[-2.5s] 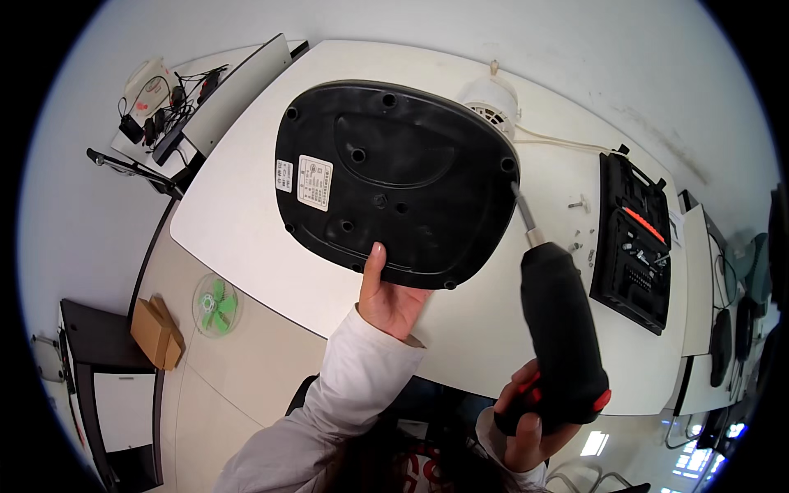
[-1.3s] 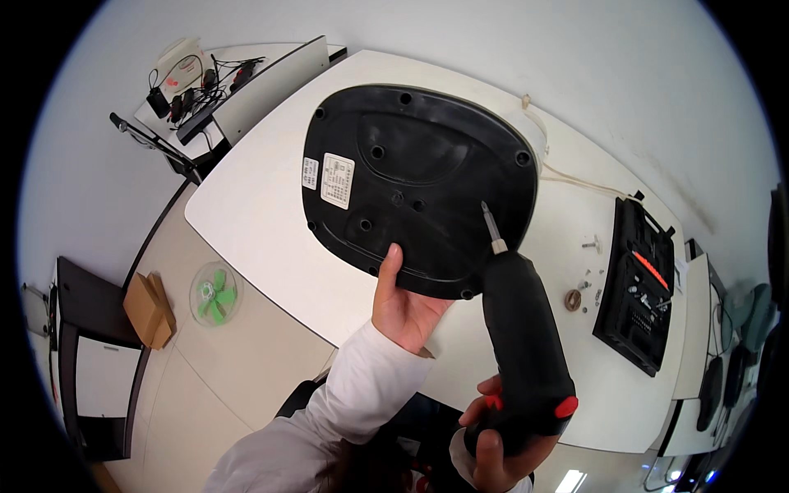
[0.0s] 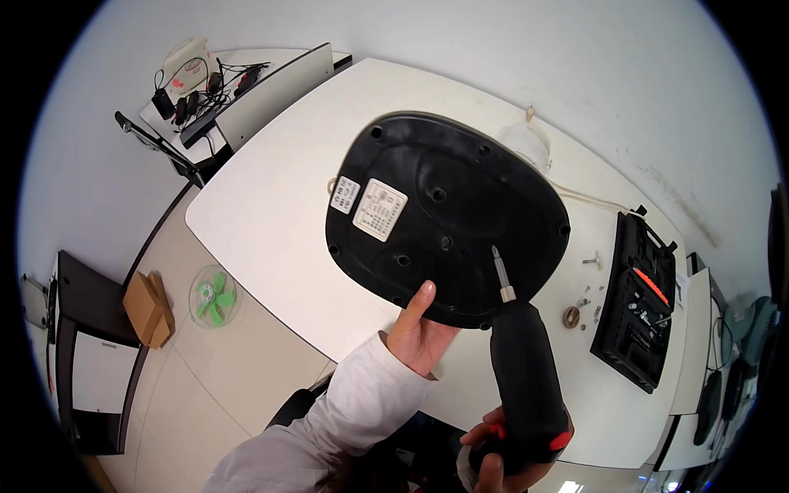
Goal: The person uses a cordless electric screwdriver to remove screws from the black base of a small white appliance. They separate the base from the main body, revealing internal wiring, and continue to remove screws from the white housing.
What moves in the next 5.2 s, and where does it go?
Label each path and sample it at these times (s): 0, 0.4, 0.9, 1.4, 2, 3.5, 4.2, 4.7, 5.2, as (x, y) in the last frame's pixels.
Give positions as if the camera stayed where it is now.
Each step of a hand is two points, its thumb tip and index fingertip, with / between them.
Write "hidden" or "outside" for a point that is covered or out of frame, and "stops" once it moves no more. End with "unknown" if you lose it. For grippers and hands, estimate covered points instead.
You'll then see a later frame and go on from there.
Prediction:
white fan stand with black base: (446, 222) (457, 229) (459, 231) (460, 235) (479, 240) (482, 246) (480, 246) (476, 244) (472, 238)
black and red cordless screwdriver: (528, 376) (532, 393) (515, 349) (513, 286) (557, 245) (536, 229) (528, 251) (528, 264) (508, 240)
left hand: (430, 281)/(452, 259) (439, 287)/(458, 266) (431, 287)/(461, 282) (459, 306)/(469, 289) (469, 304)/(473, 270) (474, 317)/(465, 269) (471, 318)/(465, 271) (467, 315)/(465, 271) (461, 307)/(462, 269)
right hand: (481, 450)/(551, 396) (489, 460)/(556, 417) (488, 426)/(556, 367) (469, 395)/(546, 317) (517, 367)/(599, 273) (541, 335)/(598, 261) (493, 369)/(579, 287) (476, 375)/(572, 289) (481, 359)/(563, 279)

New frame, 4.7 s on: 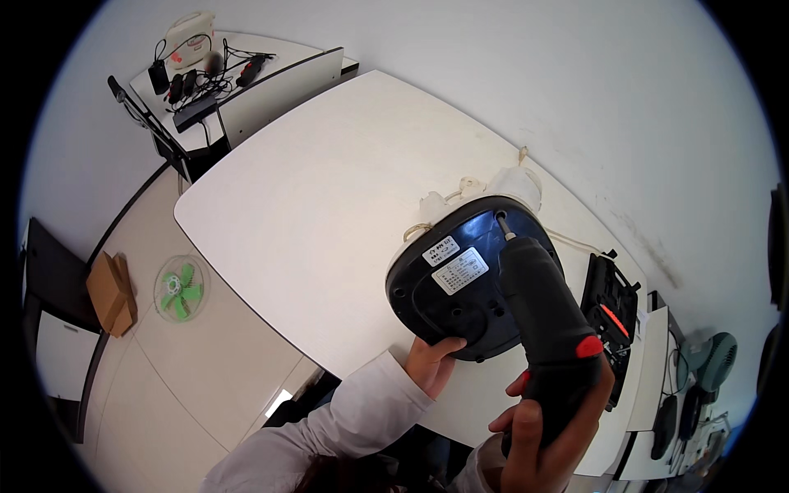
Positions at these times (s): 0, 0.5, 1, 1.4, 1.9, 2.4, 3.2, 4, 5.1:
white fan stand with black base: (475, 279) (472, 273) (462, 268) (461, 270) (461, 271) (459, 270) (459, 270) (466, 270) (491, 278)
black and red cordless screwdriver: (547, 314) (550, 305) (532, 311) (529, 311) (528, 316) (535, 314) (533, 313) (649, 380) (618, 374)
left hand: (463, 341)/(461, 301) (458, 333)/(458, 298) (451, 327)/(458, 303) (447, 318)/(460, 306) (450, 322)/(460, 307) (449, 339)/(451, 297) (450, 339)/(451, 298) (441, 337)/(440, 298) (458, 319)/(453, 272)
right hand: (511, 397)/(573, 332) (523, 385)/(574, 328) (503, 381)/(557, 326) (500, 384)/(555, 329) (497, 390)/(553, 336) (503, 385)/(557, 329) (501, 385)/(556, 329) (645, 418)/(649, 394) (609, 275)/(607, 246)

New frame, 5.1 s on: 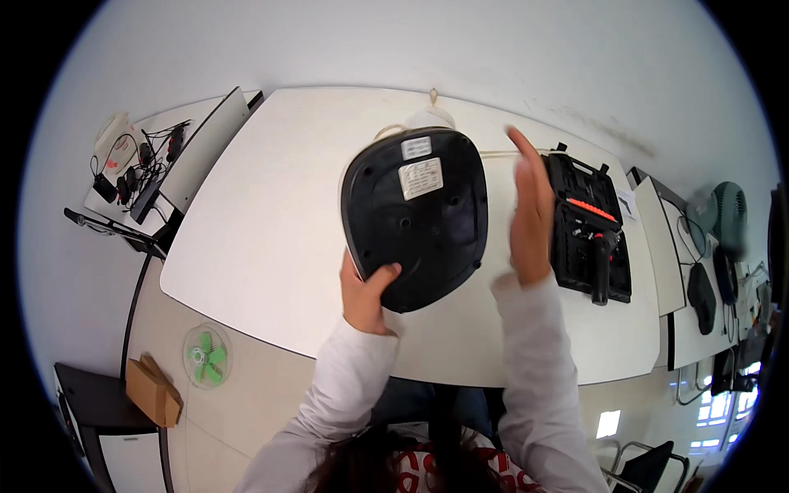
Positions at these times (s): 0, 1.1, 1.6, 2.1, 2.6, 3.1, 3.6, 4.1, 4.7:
white fan stand with black base: (415, 218) (463, 223) (452, 234) (475, 185) (351, 193) (357, 212) (357, 235) (349, 234) (358, 273)
white fan motor housing: (432, 120) (432, 120) (432, 120) (432, 120) (432, 120) (432, 120) (432, 120) (432, 120) (401, 134)
left hand: (398, 267)/(381, 228) (505, 246)/(509, 232) (527, 248)/(535, 215) (452, 187)/(451, 145) (307, 169)/(294, 156) (308, 243)/(301, 230) (315, 275)/(305, 259) (307, 280)/(298, 255) (314, 315)/(306, 280)
right hand: (528, 164)/(517, 137) (475, 223)/(469, 209) (464, 218)/(458, 204) (460, 212)/(453, 197) (530, 193)/(510, 193) (551, 232)/(539, 223) (544, 235)/(539, 225) (535, 231)/(533, 215) (388, 138)/(421, 111)

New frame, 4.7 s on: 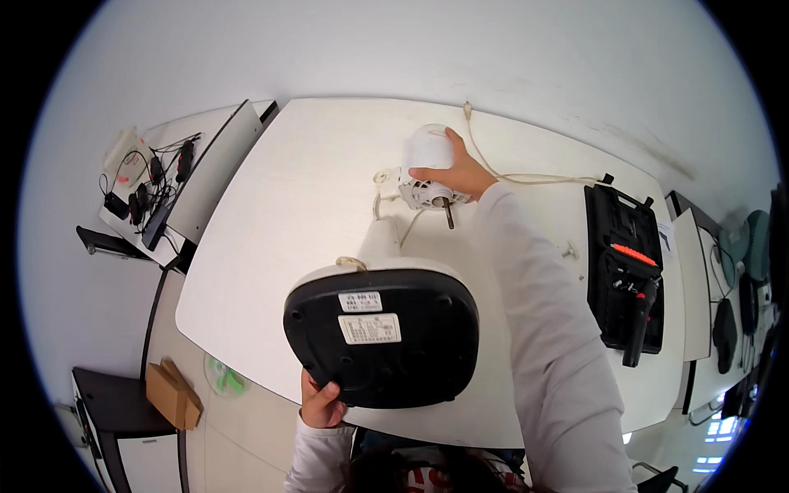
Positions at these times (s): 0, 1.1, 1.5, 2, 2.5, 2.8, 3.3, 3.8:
white fan stand with black base: (382, 335) (406, 372) (409, 379) (410, 373) (410, 378) (411, 370) (410, 362) (410, 361)
white fan motor housing: (430, 166) (465, 149) stops
left hand: (335, 385)/(326, 338) (336, 399)/(336, 352) (338, 402)/(337, 356) (341, 402)/(339, 353) (338, 402)/(341, 355) (344, 396)/(345, 348) stops
right hand: (415, 173)/(452, 134) (480, 167)/(479, 123) (494, 155)/(482, 125) (467, 188)/(466, 144) (460, 190)/(468, 134) (470, 190)/(463, 132) (463, 195)/(446, 160) (463, 204)/(454, 193)

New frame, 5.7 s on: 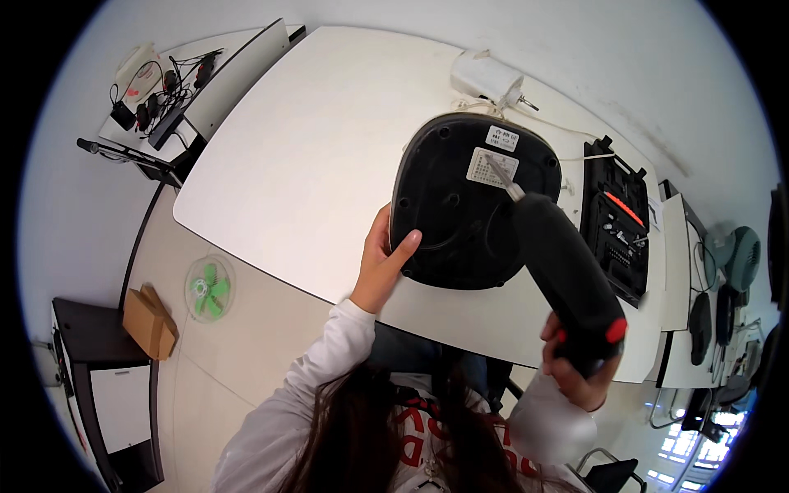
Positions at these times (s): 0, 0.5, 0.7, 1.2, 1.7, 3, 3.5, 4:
white fan stand with black base: (472, 203) (474, 201) (472, 202) (476, 199) (493, 195) (462, 193) (494, 195) (479, 191)
black and red cordless screwdriver: (567, 271) (549, 283) (545, 266) (484, 251) (492, 229) (346, 216) (483, 213) (513, 194)
left hand: (419, 230)/(410, 199) (418, 232)/(411, 204) (410, 222)/(393, 174) (438, 163)/(429, 106) (460, 156)/(456, 110) (409, 149)/(396, 107) (455, 156)/(449, 109) (465, 157)/(453, 115)
right hand: (550, 362)/(584, 297) (537, 365)/(545, 318) (528, 355)/(542, 305) (462, 342)/(487, 288) (467, 360)/(482, 276) (370, 326)/(425, 246) (477, 331)/(501, 253) (533, 307)/(520, 259)

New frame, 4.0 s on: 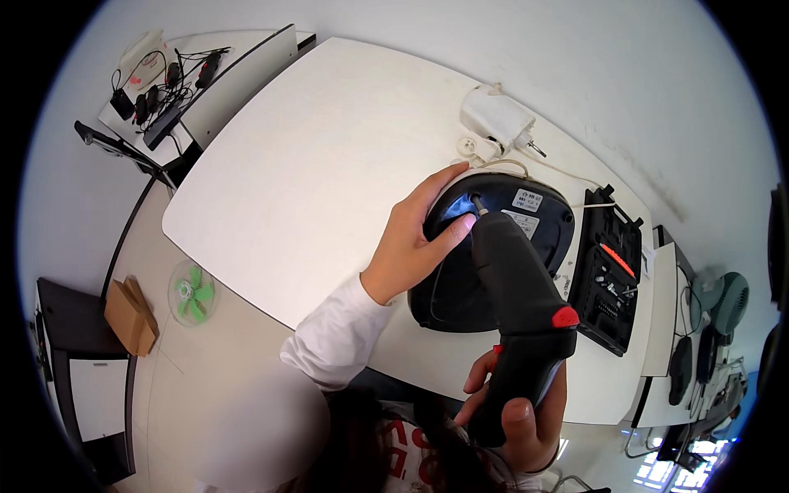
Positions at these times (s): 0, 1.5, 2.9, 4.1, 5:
black and red cordless screwdriver: (521, 286) (510, 300) (503, 307) (470, 378) (433, 340)
left hand: (472, 220)/(465, 169) (471, 217)/(463, 167) (464, 218)/(461, 167) (401, 243)/(406, 202) (424, 278)/(419, 235)
right hand: (524, 403)/(516, 335) (501, 413)/(506, 344) (471, 416)/(494, 355) (462, 463)/(466, 404) (404, 432)/(436, 371)

